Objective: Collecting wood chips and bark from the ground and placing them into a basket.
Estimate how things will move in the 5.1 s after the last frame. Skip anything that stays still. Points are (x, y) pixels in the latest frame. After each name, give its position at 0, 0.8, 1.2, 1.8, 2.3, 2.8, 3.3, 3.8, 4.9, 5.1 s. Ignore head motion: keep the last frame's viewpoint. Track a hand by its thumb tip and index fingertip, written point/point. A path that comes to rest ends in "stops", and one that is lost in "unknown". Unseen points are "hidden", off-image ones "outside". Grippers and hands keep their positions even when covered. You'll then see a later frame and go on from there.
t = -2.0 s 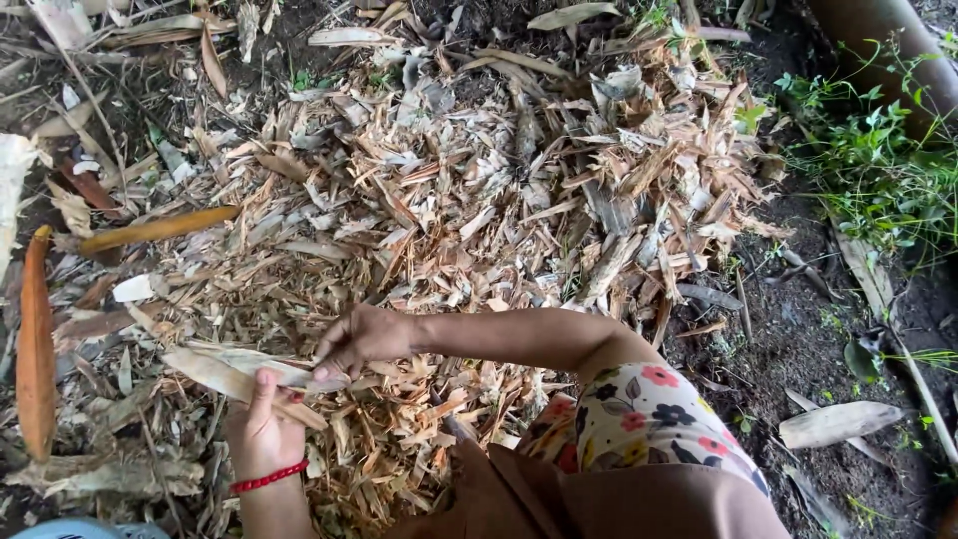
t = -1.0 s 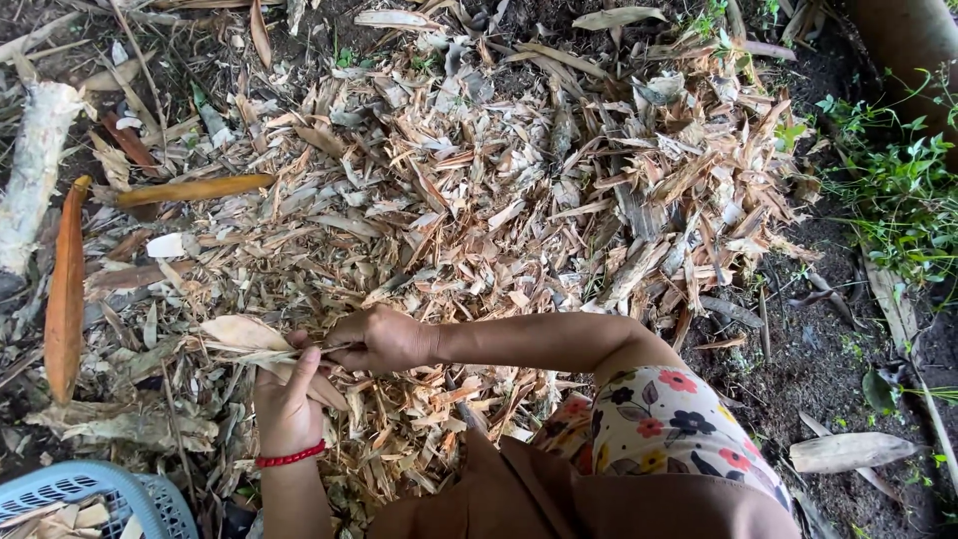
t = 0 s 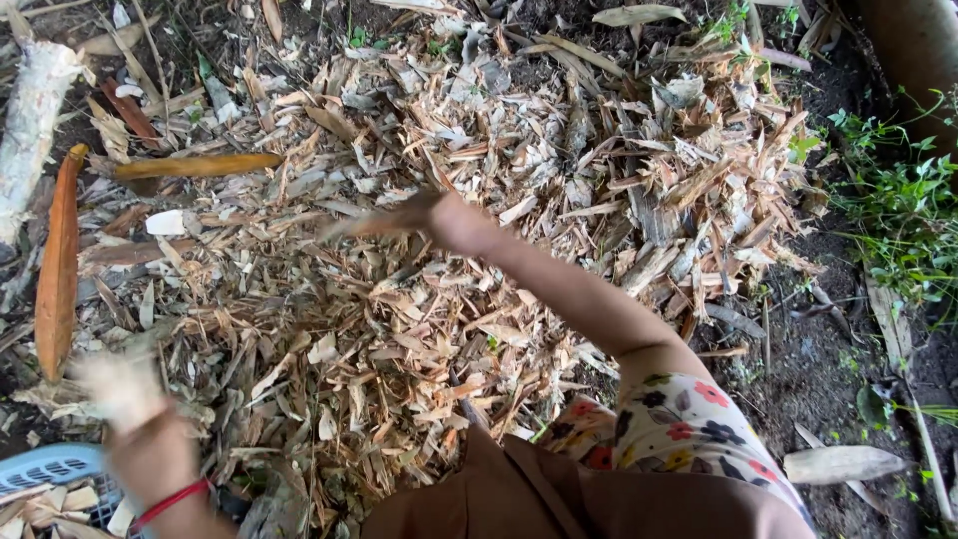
left hand: (163, 412)/(158, 404) (32, 495)/outside (140, 438)/(126, 418) (275, 370)/(268, 352) (340, 364)/(338, 351) (220, 369)/(219, 353) (183, 409)/(169, 391) (375, 381)/(371, 365) (28, 460)/(42, 432) (83, 410)/(82, 396)
right hand: (433, 223)/(403, 223) (541, 206)/(550, 200) (475, 265)/(500, 241) (500, 295)/(500, 294) (509, 284)/(510, 280) (422, 368)/(416, 358) (435, 345)/(436, 345) (427, 357)/(432, 349) (502, 269)/(505, 241) (517, 271)/(552, 249)

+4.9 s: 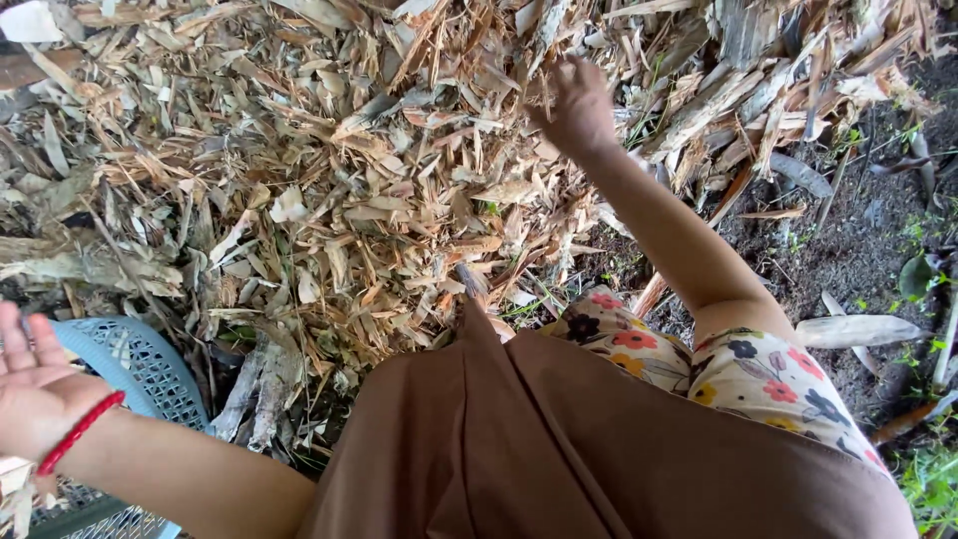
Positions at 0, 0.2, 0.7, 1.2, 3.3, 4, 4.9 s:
long bark strip with a pale end: hidden hidden hidden hidden hidden (591, 35) (435, 157)
long narrow brown bark strip: hidden hidden hidden hidden hidden (539, 42) (455, 117)
left hand: outside outside (32, 291)/(11, 282) (126, 256)/(105, 247) (28, 347)/(37, 339) (40, 297)/(59, 287) (418, 196)/(421, 189)
right hand: (521, 110)/(527, 66) (539, 112)/(589, 78) (424, 183)/(422, 152) (589, 74)/(613, 87) (489, 154)/(507, 180) (543, 115)/(544, 122) (673, 113)/(684, 112)

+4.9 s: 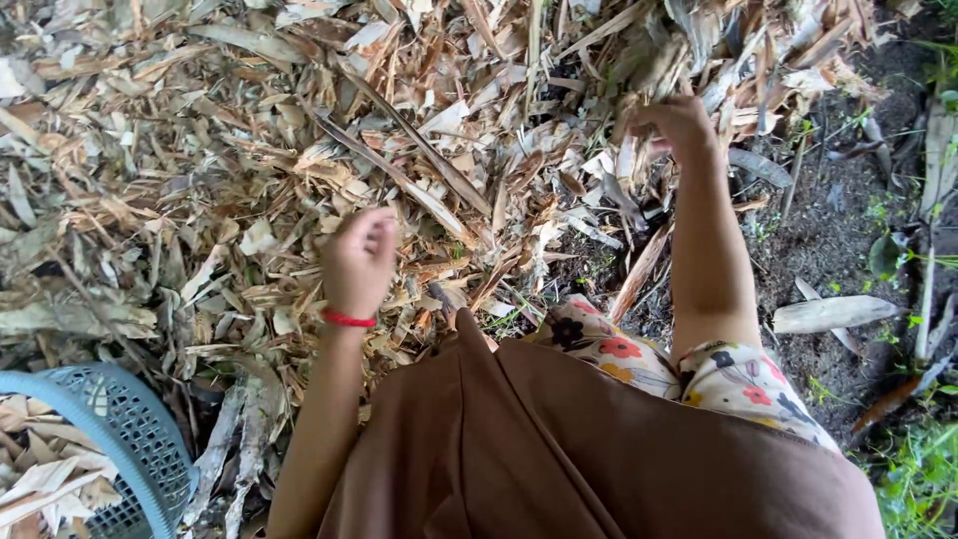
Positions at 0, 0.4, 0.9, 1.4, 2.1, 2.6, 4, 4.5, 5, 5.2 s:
long bark strip with a pale end: (401, 180) (410, 185) (381, 197) hidden hidden hidden hidden hidden hidden hidden
large blackish bark piece: hidden (619, 120) hidden hidden hidden hidden hidden outside stops
broad bark-covered wood chip: hidden hidden hidden hidden hidden hidden (506, 159) (430, 214) (411, 224) (405, 222)
left hand: (388, 219)/(390, 211) (424, 209)/(436, 204) (422, 238)/(435, 220) (318, 223)/(316, 206) (387, 224)/(372, 218) (369, 213)/(366, 202) (436, 232)/(433, 221) (417, 241)/(417, 241) (395, 254)/(400, 247) (398, 253)/(402, 256)
right hand: (638, 118)/(649, 116) (636, 130)/(618, 114) (498, 182)/(477, 178) outside (437, 166)/(431, 167) (657, 40)/(667, 22) (524, 183)/(519, 175) (447, 166)/(447, 192) (429, 159)/(438, 190) (418, 162)/(400, 188)

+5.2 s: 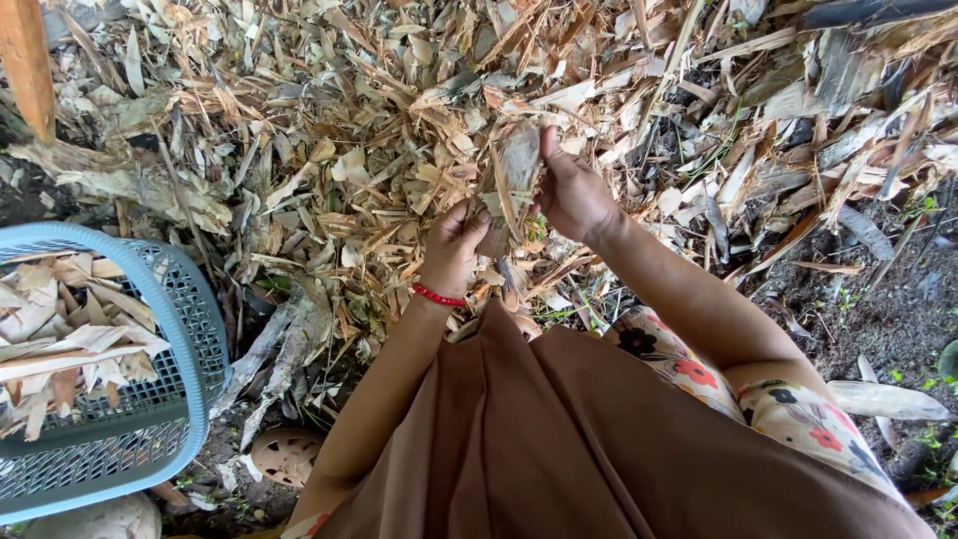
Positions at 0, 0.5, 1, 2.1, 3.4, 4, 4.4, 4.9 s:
broad bark-covered wood chip: (509, 187) (498, 181) (495, 185) (508, 180) (453, 208) (459, 194) (464, 196) (369, 188)
long reddish bark strip: hidden hidden hidden hidden (628, 40) outside outside hidden
left hand: (488, 216)/(491, 220) (478, 212)/(481, 202) (476, 216)/(481, 206) (521, 218)/(508, 197) (425, 204)/(438, 215) (438, 199)/(452, 195) (447, 201)/(454, 209) (359, 184)/(368, 165)
right hand: (551, 131)/(516, 152) (523, 170)/(518, 182) (518, 173)/(509, 181) (517, 183)/(507, 186) (621, 92)/(611, 93) (471, 222)/(501, 215) (469, 225)/(495, 216) (590, 119)/(584, 145)

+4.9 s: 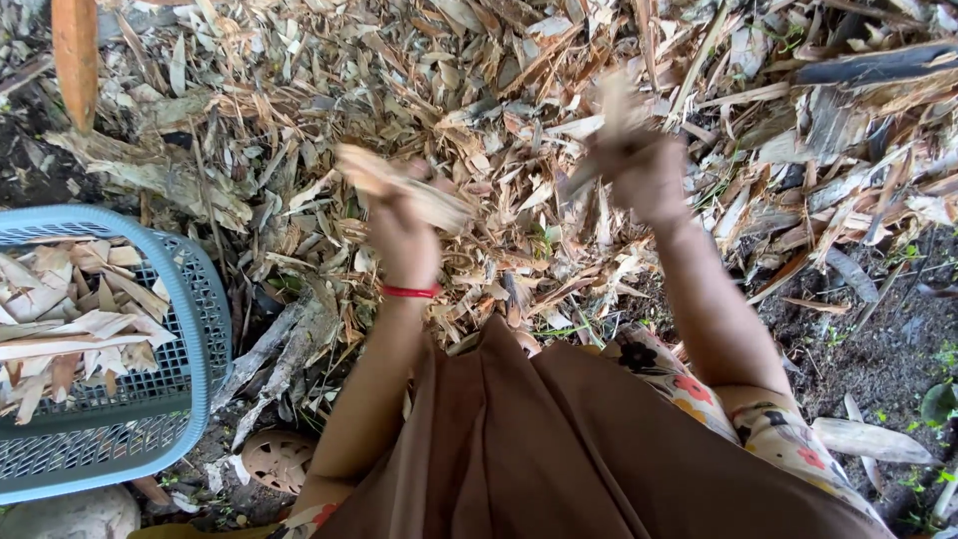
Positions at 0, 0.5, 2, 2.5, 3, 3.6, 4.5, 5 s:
handful of small wood shavings: hidden hidden (432, 187) (519, 168) (535, 166) outside hidden hidden
right hand: (615, 142)/(607, 165) (720, 140)/(748, 99) (487, 223)/(443, 202) (539, 199)/(523, 138) (548, 177)/(517, 164) outside (502, 226)/(492, 232) (631, 174)/(636, 168)

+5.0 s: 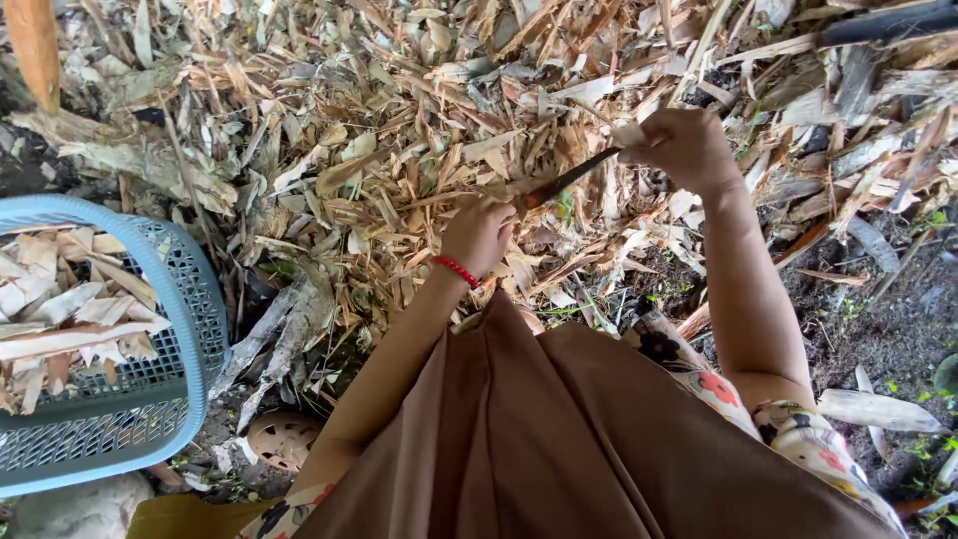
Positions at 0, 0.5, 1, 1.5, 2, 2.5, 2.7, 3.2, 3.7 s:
dark pointed bark sliver: (566, 180) (578, 172) (523, 97) stops
pale oval wood chip: hidden hidden hidden (561, 161) (560, 151) (524, 140) (521, 162) (522, 153) (500, 137)
small pale wood flake: (629, 135) (659, 114) (627, 132) (599, 147) (624, 134) (661, 111) (641, 119) (613, 128) hidden
left hand: (508, 224)/(510, 213) (535, 202)/(528, 184) (493, 156)/(476, 124) (479, 167)/(482, 156) (558, 171)/(548, 159) (519, 156)/(512, 153) (510, 173)/(505, 167) (511, 174)/(507, 150) (493, 165)/(485, 148)
right hand: (623, 146)/(629, 138) (655, 113)/(643, 129) (617, 135)/(609, 134) (591, 144)/(595, 147) (620, 131)/(631, 134) (659, 119)/(658, 123) (645, 122)/(648, 126) (618, 129)/(619, 127) (571, 154)/(561, 146)

